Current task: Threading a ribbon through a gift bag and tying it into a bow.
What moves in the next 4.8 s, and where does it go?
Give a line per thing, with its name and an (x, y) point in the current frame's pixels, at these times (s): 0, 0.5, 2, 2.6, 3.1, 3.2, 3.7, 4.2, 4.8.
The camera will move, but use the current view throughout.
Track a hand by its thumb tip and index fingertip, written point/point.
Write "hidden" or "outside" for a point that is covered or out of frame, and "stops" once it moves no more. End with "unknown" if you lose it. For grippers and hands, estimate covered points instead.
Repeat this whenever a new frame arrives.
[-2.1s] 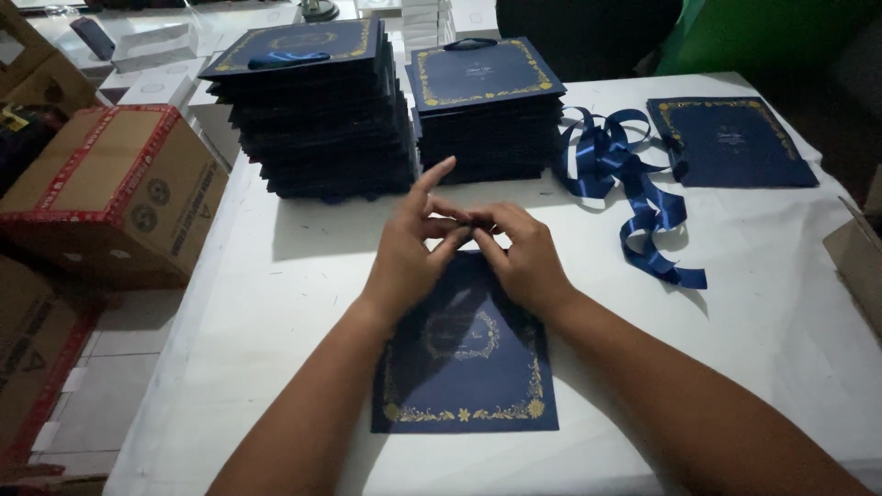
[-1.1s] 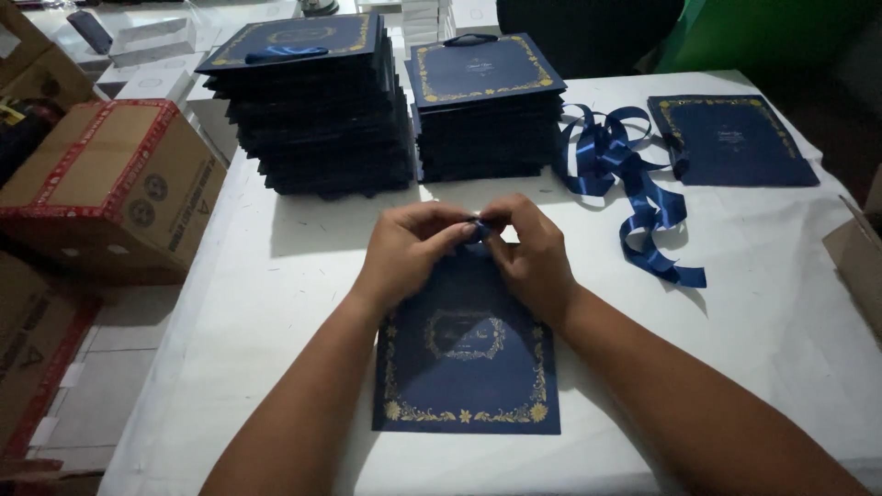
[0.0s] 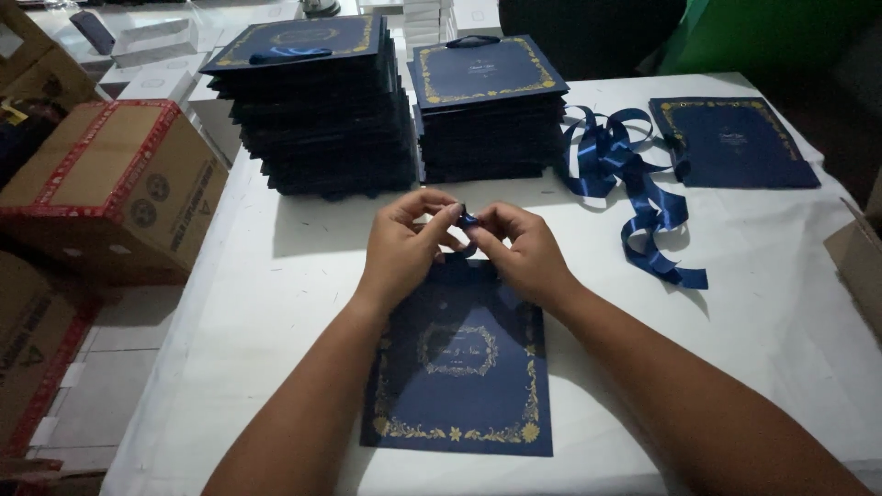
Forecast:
blue satin ribbon: (467, 227) (480, 226) (478, 258) (477, 241) (476, 239) (476, 240) (479, 241) (477, 242) (473, 258)
left hand: (460, 208)/(461, 203) (489, 238)/(480, 212) (477, 247)/(484, 243) (473, 222)/(477, 216) (476, 225)/(479, 222) (477, 225)/(478, 222) (481, 230)/(483, 225) (479, 238)/(485, 243) (475, 234)/(476, 234)
right hand: (470, 230)/(466, 232) (478, 226)/(479, 225) (487, 256)/(486, 246) (489, 226)/(489, 215) (483, 223)/(488, 219) (481, 225)/(486, 221) (488, 225)/(491, 225) (486, 230)/(496, 231) (478, 238)/(475, 224)

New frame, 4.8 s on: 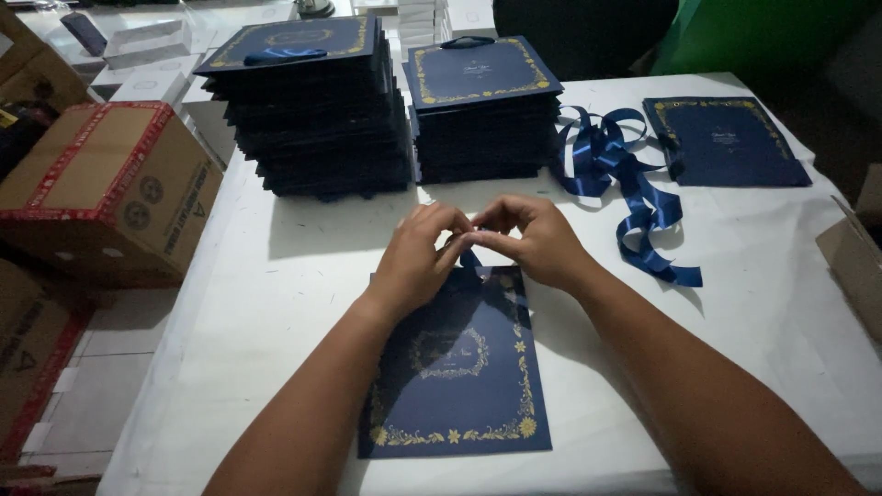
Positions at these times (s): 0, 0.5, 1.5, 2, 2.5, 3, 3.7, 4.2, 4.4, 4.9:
navy gift bag with gold border: (452, 358) (452, 358) (452, 358) (452, 358) (452, 358) (497, 348) (544, 414) (528, 412) (577, 433) (540, 302)
blue satin ribbon: (470, 258) (469, 256) (468, 260) (471, 259) (481, 233) (537, 197) outside hidden hidden hidden
left hand: (471, 234)/(473, 234) (471, 230)/(470, 233) (472, 232)/(477, 235) (475, 237)/(478, 240) (480, 238)/(466, 200) (459, 274)/(446, 258) outside outside/(470, 457) (473, 453)/(492, 444) (372, 229)/(362, 176)
right hand: (474, 238)/(471, 224) (478, 238)/(481, 222) (478, 239)/(479, 228) (481, 241)/(489, 239) (502, 204)/(500, 197) (557, 121)/(597, 86) outside/(543, 485) outside/(544, 427) outside/(833, 315) (573, 388)/(571, 356)

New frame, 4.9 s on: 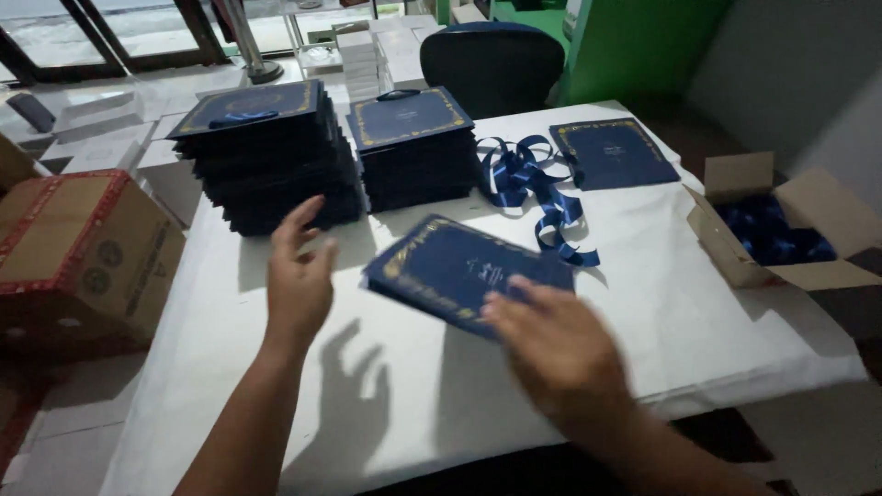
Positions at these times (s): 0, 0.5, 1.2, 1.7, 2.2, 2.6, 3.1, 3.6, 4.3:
navy gift bag with gold border: (469, 278) (464, 328) (448, 335) (442, 322) stops
blue satin ribbon: hidden hidden (560, 76) (450, 246) (472, 241) (487, 216) (451, 252) (492, 220) (494, 218)
left hand: (331, 241)/(319, 200) (476, 307)/(471, 252) (467, 289)/(435, 213) (416, 251)/(403, 270) (406, 271)/(406, 269) (441, 271)/(435, 263) (431, 259)/(430, 262) (425, 248)/(427, 247) (423, 242)/(421, 244)
right hand: (497, 336)/(492, 311) (498, 234)/(501, 235) (539, 79)/(557, 87) (465, 242)/(477, 244) (580, 158)/(601, 156) (415, 254)/(407, 240) (449, 224)/(453, 193) (426, 248)/(429, 238) (430, 244)/(430, 239)

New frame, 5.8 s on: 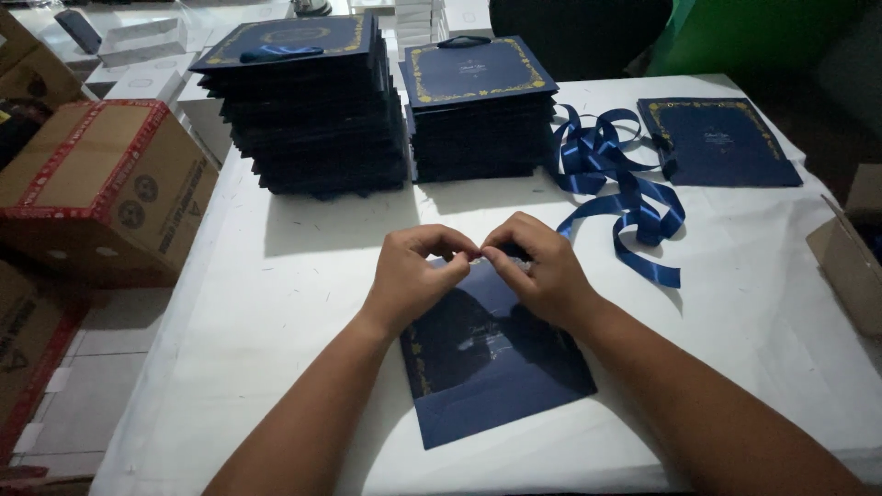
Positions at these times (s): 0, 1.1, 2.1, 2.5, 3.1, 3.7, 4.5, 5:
navy gift bag with gold border: (491, 346) (483, 347) (472, 376) (473, 376) (481, 377) (480, 379) (483, 381) (475, 379)
blue satin ribbon: (571, 223) (578, 217) (570, 236) (567, 235) (557, 232) (553, 236) (511, 261) (435, 218)
left hand: (471, 253)/(480, 242) (478, 270)/(477, 249) (459, 287)/(467, 272) (449, 276)/(462, 273) (468, 279)/(471, 269) (464, 275)/(472, 253) (487, 301)/(488, 260) (421, 193)/(421, 194)
right hand: (483, 242)/(483, 246) (494, 249)/(502, 245) (479, 286)/(479, 286) (478, 288)/(476, 287) (476, 285)/(480, 286) (464, 297)/(478, 284) (487, 269)/(478, 230) (466, 275)/(449, 239)

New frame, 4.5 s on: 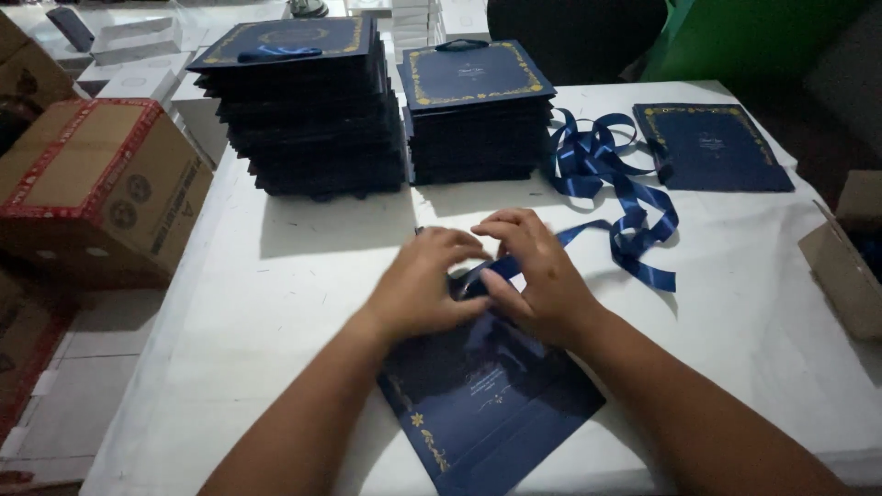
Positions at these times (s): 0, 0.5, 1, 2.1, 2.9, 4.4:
navy gift bag with gold border: (482, 383) (477, 380) (507, 405) stops
blue satin ribbon: (510, 263) (434, 220) (412, 231) (453, 213) (517, 249) (498, 257)
left hand: (486, 303)/(486, 262) (420, 194)/(421, 195) (341, 176)/(338, 145) (346, 170)/(351, 143) (507, 295)/(512, 202) (474, 251)/(481, 241)
right hand: (486, 271)/(477, 232) (465, 277)/(448, 241) (471, 295)/(484, 272) (508, 234)/(506, 246) (515, 236)/(520, 191) (493, 251)/(486, 246)

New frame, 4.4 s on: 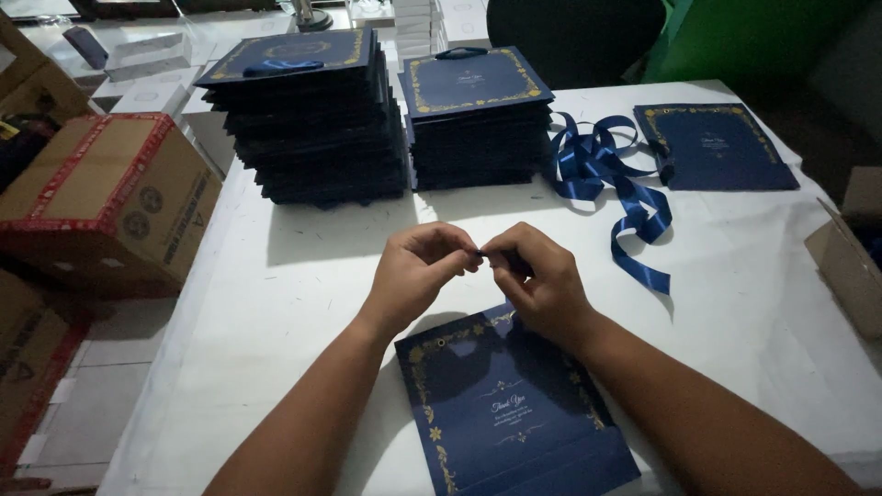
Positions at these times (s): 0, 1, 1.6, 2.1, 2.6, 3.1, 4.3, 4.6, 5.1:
navy gift bag with gold border: (510, 406) (510, 406) (510, 406) (512, 411) (530, 314) (526, 313) (524, 308) (530, 311) (534, 335)
blue satin ribbon: (499, 262) (513, 268) (512, 266) (511, 275) (548, 241) (543, 242) (542, 237) (547, 242) (444, 288)
left hand: (474, 256)/(482, 247) (477, 251)/(482, 254) (471, 268)/(472, 264) (443, 336)/(435, 336) (466, 279)/(461, 284) (466, 274)/(466, 276) (472, 283)/(470, 273) (457, 278)/(453, 255) (391, 235)/(391, 216)
right hand: (493, 256)/(486, 251) (484, 248)/(482, 251) (485, 252)/(488, 252) (486, 248)/(488, 250) (476, 271)/(479, 270) (476, 282)/(474, 283) (472, 281)/(478, 284) (464, 305)/(465, 277) (447, 329)/(445, 274)

